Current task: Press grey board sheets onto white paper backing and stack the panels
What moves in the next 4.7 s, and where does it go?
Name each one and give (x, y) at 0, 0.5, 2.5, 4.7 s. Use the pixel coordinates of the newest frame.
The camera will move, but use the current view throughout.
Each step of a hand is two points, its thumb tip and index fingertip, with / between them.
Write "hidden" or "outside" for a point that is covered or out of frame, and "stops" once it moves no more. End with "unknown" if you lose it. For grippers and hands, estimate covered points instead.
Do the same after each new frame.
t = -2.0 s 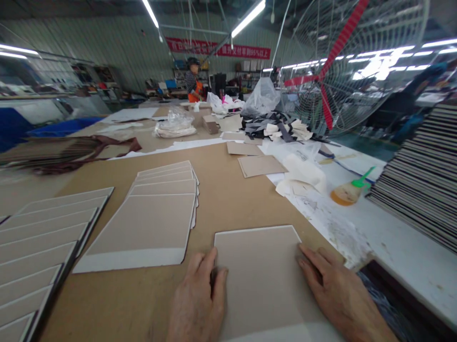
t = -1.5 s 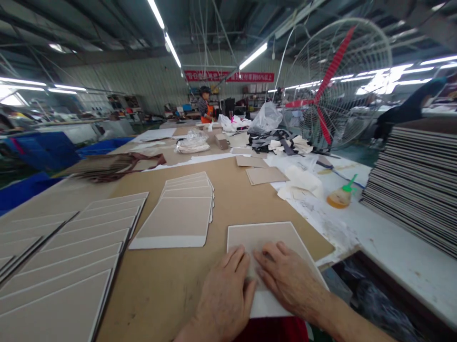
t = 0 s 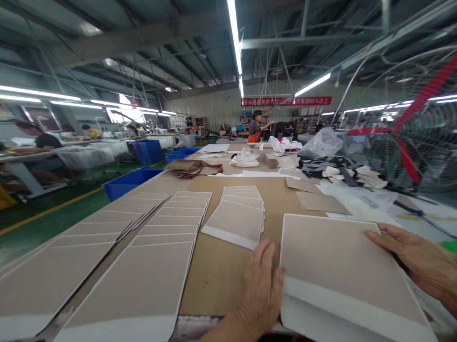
grey panel with white backing: (339, 277) (296, 235) (245, 233) (242, 232)
grey board sheet: (321, 202) (321, 202) (321, 202) (442, 174)
left hand: (278, 268)/(272, 243) (227, 215)/(223, 209) (224, 232)/(222, 224) (320, 311)/(331, 312)
right hand: (365, 236)/(366, 230) (319, 218)/(321, 212) (263, 212)/(265, 211) (449, 201)/(444, 208)

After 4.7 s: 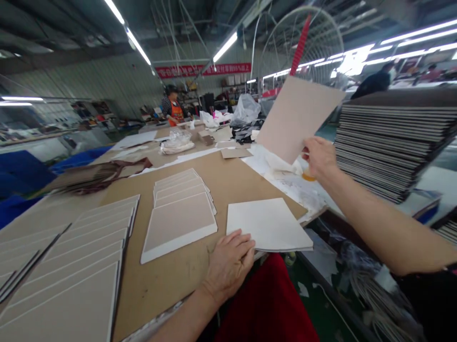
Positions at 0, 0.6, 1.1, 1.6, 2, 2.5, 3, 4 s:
grey board sheet: (298, 119) (285, 212) (275, 255) (268, 253) (261, 219) (259, 217) stops
left hand: (250, 251)/(258, 246) (234, 231)/(237, 226) (220, 244)/(222, 254) (229, 248)/(227, 243) (230, 225)/(233, 226) (229, 225)/(233, 222) stops

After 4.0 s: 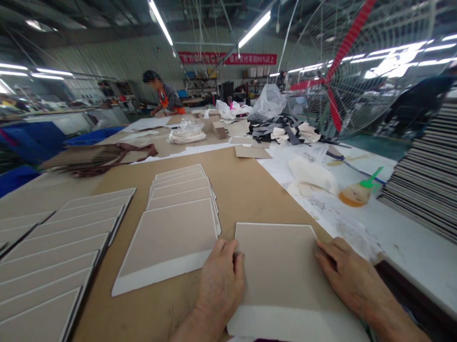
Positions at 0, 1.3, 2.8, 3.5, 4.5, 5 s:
grey board sheet: (282, 263) (291, 269) (285, 254) (297, 240) (287, 219) (181, 242)
white paper backing sheet: (283, 275) (291, 274) (288, 262) (299, 250) (292, 231) (186, 248)
left hand: (235, 254)/(239, 246) outside/(254, 266) unknown

